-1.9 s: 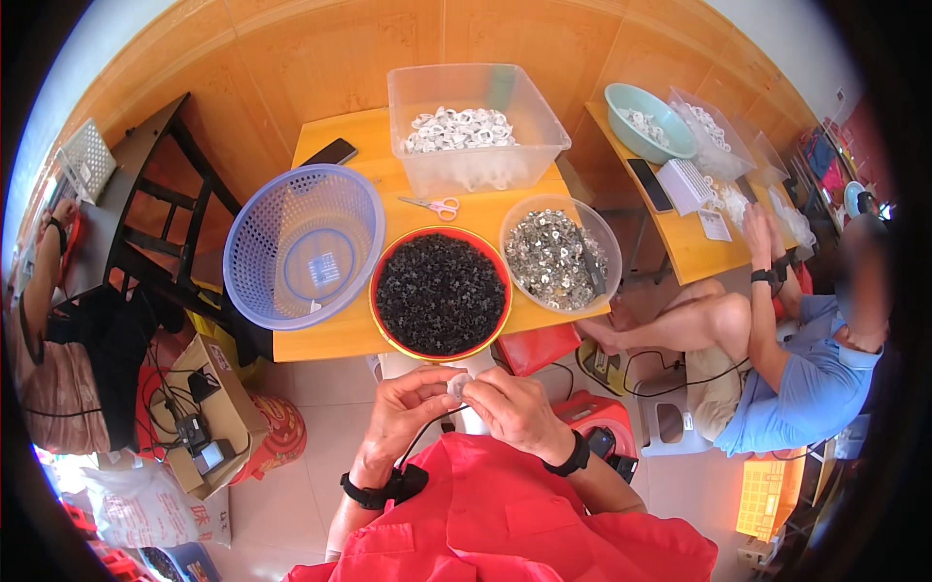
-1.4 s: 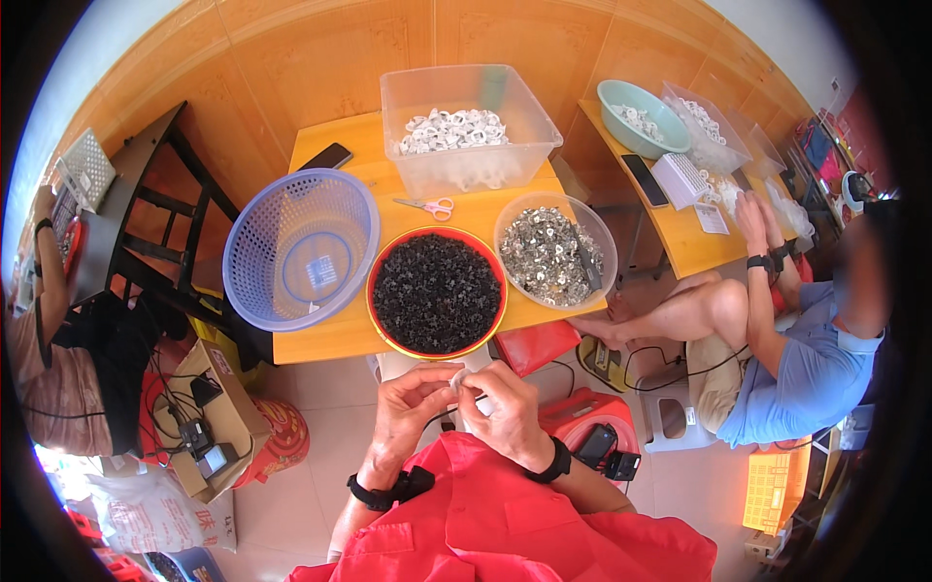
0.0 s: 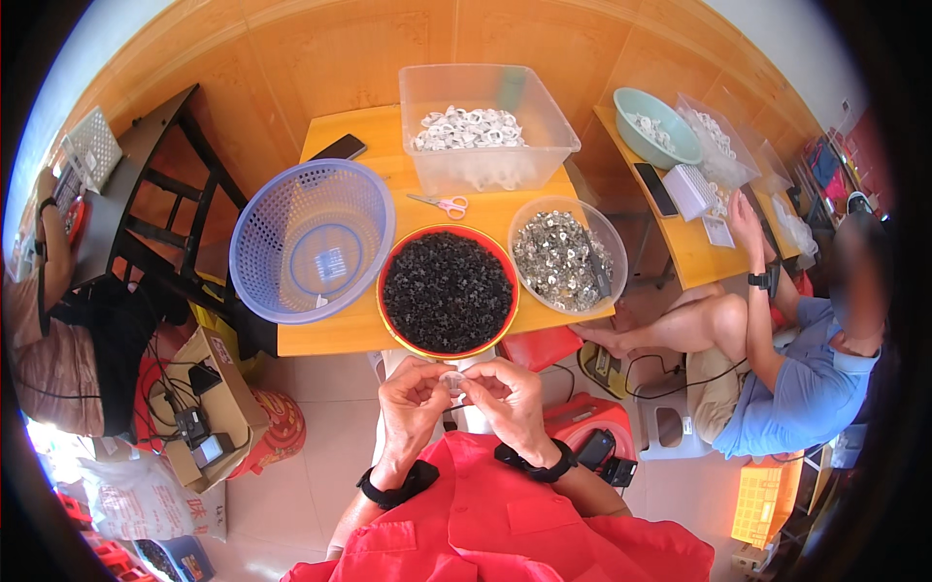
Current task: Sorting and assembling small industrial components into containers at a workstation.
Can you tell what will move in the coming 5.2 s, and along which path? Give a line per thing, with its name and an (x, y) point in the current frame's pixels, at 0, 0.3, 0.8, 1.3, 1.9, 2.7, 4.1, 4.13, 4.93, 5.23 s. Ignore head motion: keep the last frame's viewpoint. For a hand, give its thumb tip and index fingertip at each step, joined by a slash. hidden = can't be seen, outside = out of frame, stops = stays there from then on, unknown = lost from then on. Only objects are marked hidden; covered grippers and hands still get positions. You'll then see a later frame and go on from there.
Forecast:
white round plastic housing: (451, 383) (454, 381) (416, 370) (405, 367) (416, 367) (422, 368) (432, 369) (431, 368) (445, 373) (443, 374)
small black plastic insert: hidden hidden hidden hidden hidden (456, 333) (437, 362) (437, 362) (445, 368) (443, 370)
left hand: (444, 383)/(453, 370) (447, 380)/(452, 369) (417, 368)/(415, 361) (406, 363)/(404, 355) (417, 364)/(414, 355) (424, 374)/(424, 353) (434, 380)/(431, 361) (435, 381)/(431, 360) (439, 379)/(437, 366) (435, 380)/(437, 372)
right hand: (464, 385)/(462, 377) (463, 384)/(462, 378) (446, 366)/(444, 362) (456, 297)/(457, 295) (462, 292)/(459, 293) (468, 329)/(456, 330) (447, 367)/(448, 361) (447, 367)/(449, 361) (451, 373)/(458, 362) (449, 379)/(456, 365)

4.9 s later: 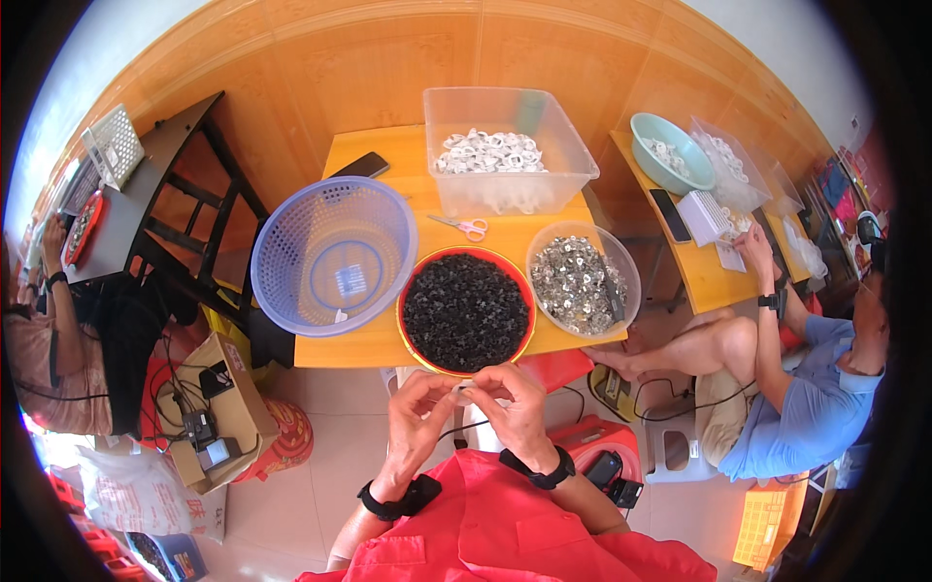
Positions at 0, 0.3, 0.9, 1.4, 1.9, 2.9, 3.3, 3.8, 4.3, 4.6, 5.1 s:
white round plastic housing: (462, 390) (460, 391) (461, 395) (465, 394) (465, 394) (452, 389) (446, 396) (493, 177) hidden hidden hidden
white round plastic housing: (341, 316) (341, 316) (341, 316) (341, 316) (341, 316) (341, 316) (341, 316) (341, 316) (341, 316) (347, 321) (364, 334)
left hand: (455, 396)/(454, 383) (451, 396)/(453, 389) (450, 395)/(457, 385) (455, 398)/(459, 393) (453, 406)/(451, 399) (443, 401)/(439, 403) (442, 404)/(432, 396) (309, 343)/(301, 338) (329, 362)/(304, 333) (328, 368)/(297, 337) (299, 318)/(299, 303)
right hand: (468, 390)/(475, 380) (466, 396)/(473, 383) (468, 397)/(470, 385) (465, 398)/(470, 393) (467, 403)/(476, 390) (461, 397)/(469, 394) (448, 401)/(457, 396) (473, 194)/(470, 176) (352, 322)/(340, 318) (354, 342)/(342, 342) (379, 355)/(370, 342)

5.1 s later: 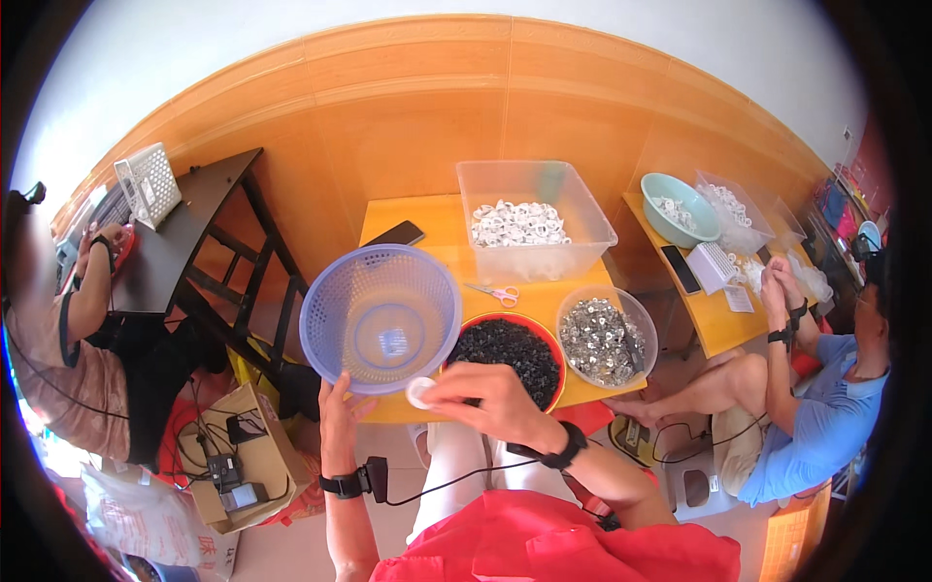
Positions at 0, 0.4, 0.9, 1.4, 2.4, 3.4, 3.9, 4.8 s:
white round plastic housing: (421, 391) (472, 431) (491, 438) (469, 436) hidden (469, 441) (485, 440) (484, 442)
small metal contact: hidden hidden hidden hidden (591, 351) (526, 322) (487, 304) (487, 304)
left hand: (344, 377)/(339, 362) (416, 426)/(421, 407) (469, 440)/(480, 421) (453, 435)/(462, 418) unknown
right hand: (434, 409)/(426, 398) (483, 444)/(479, 433) (505, 448)/(504, 432) (606, 364)/(604, 358) (598, 350)/(593, 351) (556, 306)/(552, 297) (607, 357)/(604, 352) (609, 340)/(605, 337)

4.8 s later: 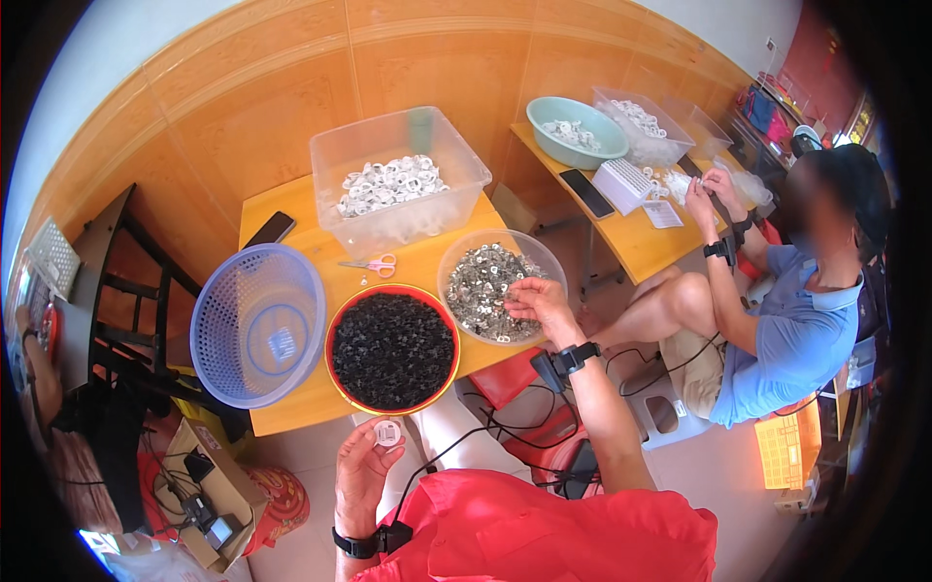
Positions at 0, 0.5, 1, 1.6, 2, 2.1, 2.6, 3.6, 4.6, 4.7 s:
small metal contact: hidden hidden hidden (501, 291) (504, 296) (503, 293) (467, 322) (400, 429) hidden hidden
left hand: (368, 434)/(380, 419) (369, 433)/(382, 419) (371, 433)/(384, 418) (372, 432)/(385, 419) (375, 432)/(389, 419) (376, 432)/(389, 419) (378, 432)/(391, 418) (372, 437)/(388, 421) (384, 446)/(389, 427) (384, 447)/(389, 428)
right hand: (513, 290)/(510, 286) (514, 281)/(512, 290) (492, 305)/(488, 298) (507, 290)/(501, 286) (503, 296)/(505, 290) (508, 291)/(508, 287) (489, 320)/(477, 316) (417, 437)/(408, 432) (414, 443)/(409, 440) (413, 443)/(408, 440)

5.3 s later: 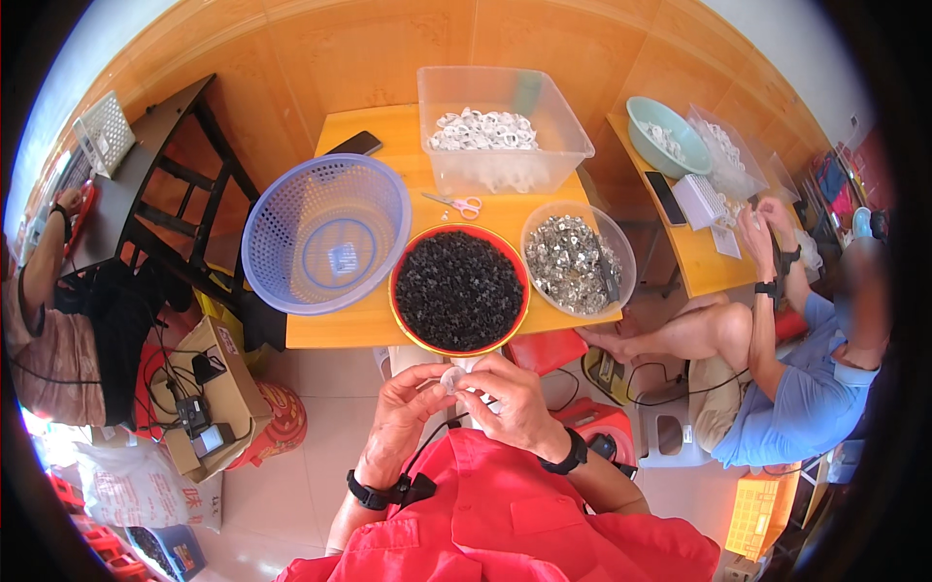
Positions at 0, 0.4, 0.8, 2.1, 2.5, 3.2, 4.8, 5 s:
white round plastic housing: (453, 380) (455, 378) (460, 378) (435, 372) (404, 371) (410, 372) (415, 378) (421, 376)
small black plastic insert: hidden hidden hidden hidden hidden (465, 296) (454, 342) (441, 364)
left hand: (439, 387)/(446, 368) (448, 389)/(452, 370) (449, 387)/(453, 370) (432, 376)/(432, 364) (406, 370)/(409, 359) (410, 370)/(413, 359) (417, 375)/(419, 363) (422, 375)/(423, 361)
right hand: (463, 393)/(463, 384) (463, 384)/(467, 381) (462, 380)/(469, 366) (444, 377)/(445, 374) (468, 314)/(469, 306) (471, 297)/(468, 295) (466, 340)/(454, 334) (451, 365)/(446, 358)

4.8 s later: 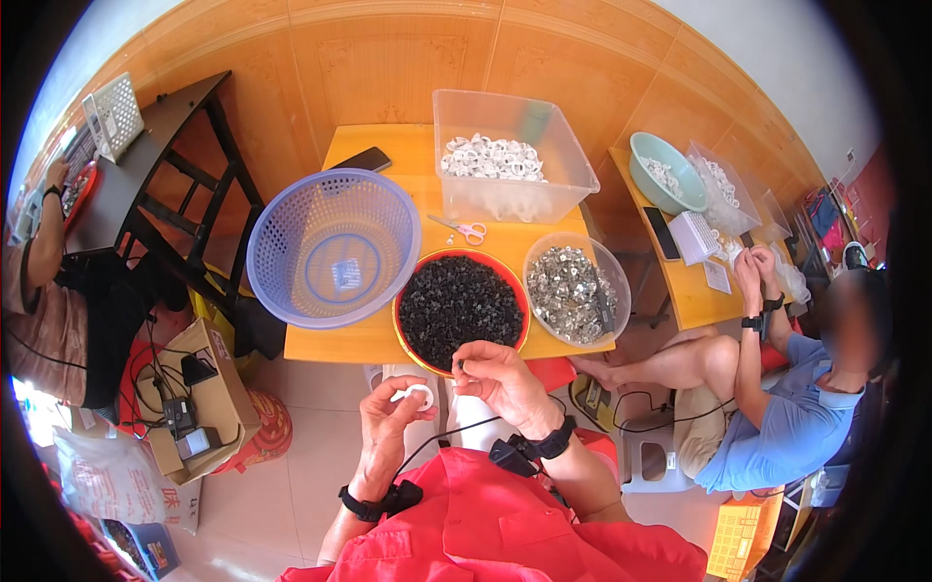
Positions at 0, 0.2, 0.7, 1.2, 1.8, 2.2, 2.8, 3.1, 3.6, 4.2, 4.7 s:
white round plastic housing: (418, 397) (424, 395) (430, 392) (432, 393) (438, 391) (439, 392) (433, 390) (437, 394) (439, 394) (461, 422) (455, 419)
small black plastic insert: (460, 364) (445, 385) (437, 392) (437, 393) (442, 389) (441, 389) (433, 389) (437, 393) hidden hidden hidden
left hand: (420, 394)/(423, 382) (425, 394)/(427, 381) (429, 400)/(425, 381) (433, 401)/(425, 390) (437, 404)/(433, 389) (437, 403)/(435, 394) (429, 392)/(430, 383) (429, 396)/(434, 389) (428, 396)/(430, 391) (440, 431)/(445, 433) (439, 426)/(437, 429)
right hand: (472, 363)/(460, 356) (456, 386)/(451, 380) (444, 395)/(443, 389) (444, 396)/(445, 391) (449, 394)/(450, 388) (446, 393)/(450, 388) (443, 390)/(442, 381) (444, 397)/(447, 387) (445, 398)/(448, 389) (463, 432)/(472, 432) (457, 430)/(466, 428)

